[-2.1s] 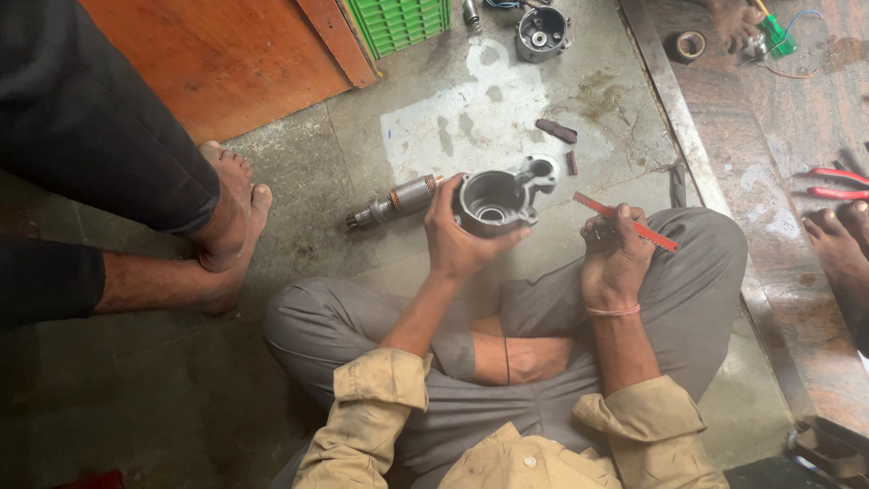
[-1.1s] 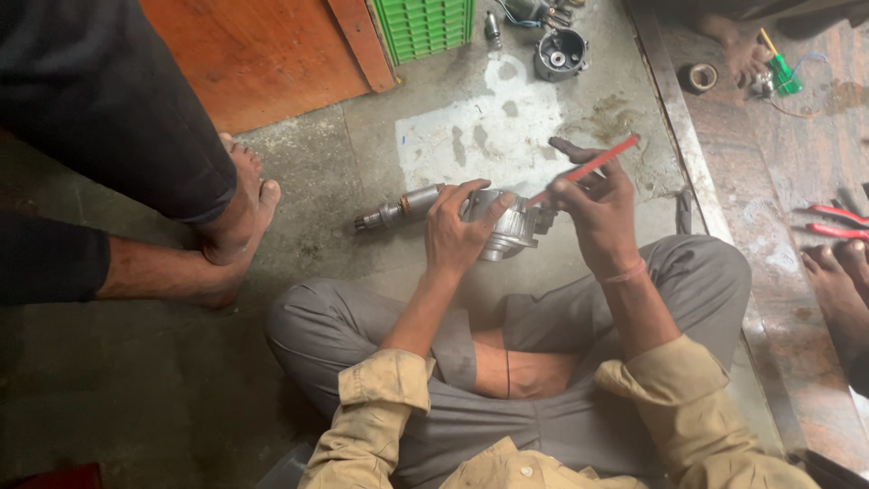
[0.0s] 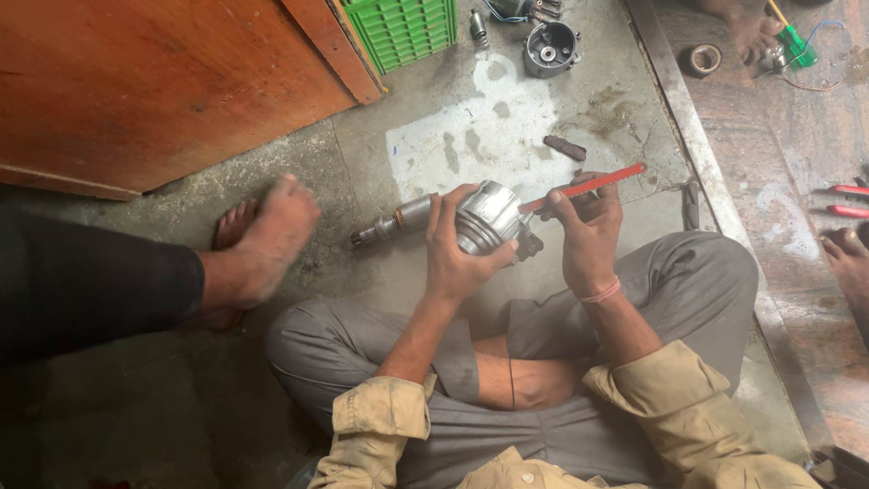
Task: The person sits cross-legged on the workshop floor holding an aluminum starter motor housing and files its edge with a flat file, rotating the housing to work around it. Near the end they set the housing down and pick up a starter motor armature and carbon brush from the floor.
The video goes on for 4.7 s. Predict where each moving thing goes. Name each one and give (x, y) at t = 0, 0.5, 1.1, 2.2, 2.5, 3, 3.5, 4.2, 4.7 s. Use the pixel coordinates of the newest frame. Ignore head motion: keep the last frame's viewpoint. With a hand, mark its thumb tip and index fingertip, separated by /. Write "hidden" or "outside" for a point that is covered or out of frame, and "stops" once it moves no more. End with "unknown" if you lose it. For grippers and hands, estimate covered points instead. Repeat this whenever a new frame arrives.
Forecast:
flat red file blade: (582, 187) (582, 194) (588, 192) (581, 195) (597, 193) (590, 199) (586, 203) (576, 204) (583, 202)
right hand: (551, 194)/(571, 180) (549, 202)/(574, 181) (552, 204)/(576, 187) (540, 207)/(565, 187) (556, 201)/(581, 185) (549, 207)/(576, 195) (543, 213)/(568, 201) (534, 213)/(555, 203) (542, 208)/(566, 198)

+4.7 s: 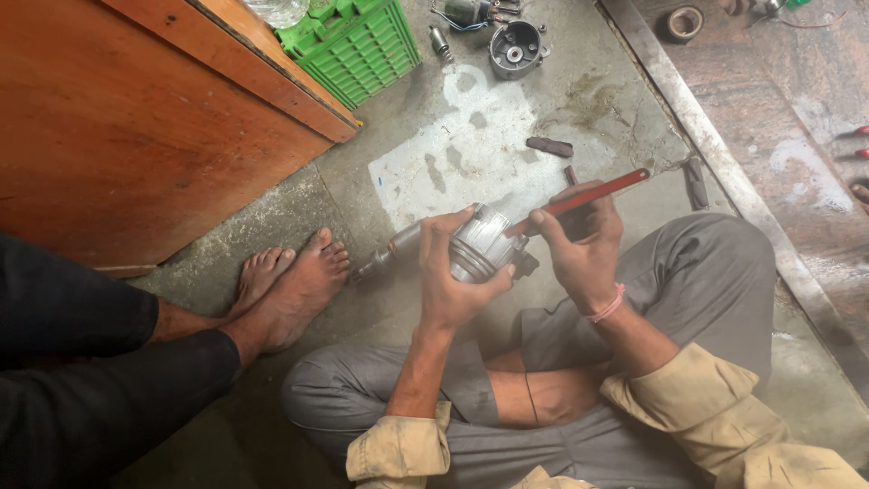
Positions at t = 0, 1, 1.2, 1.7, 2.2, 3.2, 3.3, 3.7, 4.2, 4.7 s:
flat red file blade: (577, 201) (582, 200) (593, 191) (559, 203) (549, 184) (538, 235) (538, 234) (540, 221) (542, 232) (533, 222)
left hand: (507, 269)/(469, 212) (507, 267)/(471, 212) (512, 273)/(475, 216) (497, 263)/(456, 214) (479, 278)/(435, 215) (496, 243)/(497, 220) (489, 234)/(497, 220) (466, 217)/(475, 206) (468, 212)/(477, 203) (471, 210)/(478, 203)
right hand: (536, 214)/(559, 199) (540, 210)/(564, 194) (558, 199)/(573, 188) (566, 258)/(535, 175) (555, 202)/(546, 170) (517, 249)/(522, 240) (515, 251)/(518, 238) (505, 253)/(502, 247) (504, 258)/(501, 250) (500, 251)/(500, 242)

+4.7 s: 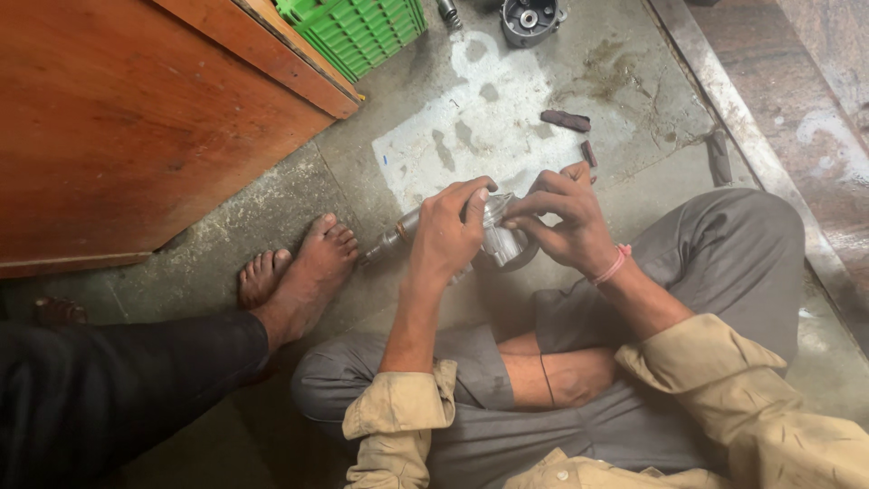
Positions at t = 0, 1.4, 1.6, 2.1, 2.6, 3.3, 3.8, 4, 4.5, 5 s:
flat red file blade: (547, 201) (554, 208) (555, 223) (556, 221) (550, 212) (545, 203) (542, 205) (556, 221) (552, 212) (545, 204)

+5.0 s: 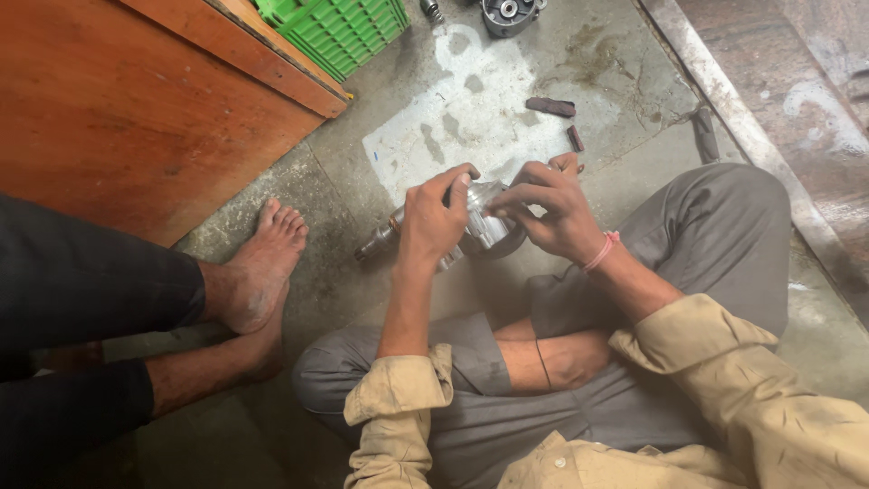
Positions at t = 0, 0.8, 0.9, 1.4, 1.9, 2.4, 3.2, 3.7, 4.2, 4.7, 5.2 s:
flat red file blade: (535, 190) (535, 191) (533, 185) (538, 193) (555, 201) (537, 193) (531, 201) (532, 200) (546, 223) (539, 207) (533, 182)
left hand: (465, 173)/(472, 166) (463, 176)/(471, 170) (458, 177)/(467, 172) (456, 176)/(467, 172) (457, 178)/(469, 173) (458, 180)/(467, 175) (452, 191)/(469, 187) stops
right hand: (499, 220)/(492, 210) (498, 217)/(493, 209) (494, 212)/(488, 203) (506, 216)/(494, 212) (515, 224)/(506, 220) (501, 217)/(496, 208) (499, 226)/(490, 223) (503, 230)/(498, 223) (509, 243)/(499, 237) (504, 227)/(494, 222) (501, 208)/(491, 199)

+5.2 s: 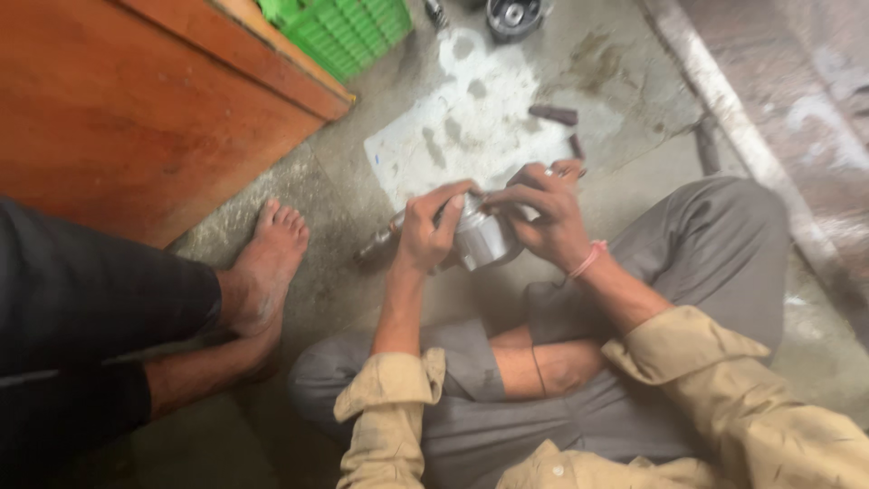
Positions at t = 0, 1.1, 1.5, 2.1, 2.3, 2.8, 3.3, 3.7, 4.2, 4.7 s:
flat red file blade: (534, 189) outside outside (536, 211) (527, 213) (531, 217) (531, 204) (534, 215) (532, 204) (531, 216)
left hand: (458, 198)/(470, 188) (465, 185)/(479, 175) (481, 208)/(477, 172) (487, 255)/(481, 186) (479, 256)/(479, 194) (480, 261)/(483, 199) (478, 259)/(480, 199) stops
right hand: (501, 213)/(491, 205) (642, 456)/(647, 421) (648, 435)/(647, 404) (529, 220)/(531, 210) (516, 223)/(517, 211) (501, 240)/(493, 232) (499, 229)/(496, 220) (499, 234)/(495, 228) (498, 226)/(495, 221) (495, 235)/(491, 225)

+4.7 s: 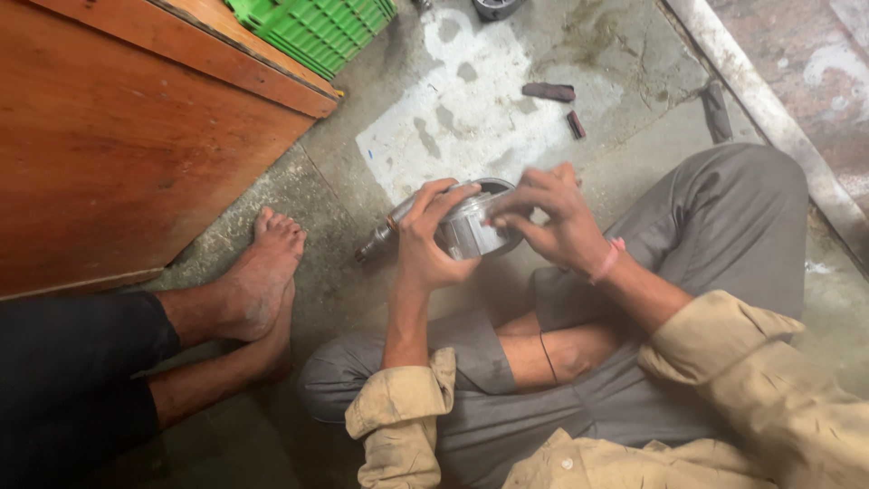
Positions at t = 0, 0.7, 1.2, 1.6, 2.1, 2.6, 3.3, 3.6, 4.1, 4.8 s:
flat red file blade: (532, 201) (527, 226) (522, 230) (519, 227) (524, 240) (518, 227) (522, 239) (518, 241) (515, 222) (521, 193)
right hand: (496, 224)/(492, 213) (520, 231)/(509, 222) (517, 231)/(505, 219) (519, 233)/(504, 221) (519, 243)/(502, 227) (515, 236)/(504, 224) (510, 239)/(504, 229) (507, 242)/(495, 230) (517, 232)/(498, 220) (501, 207)/(496, 198)

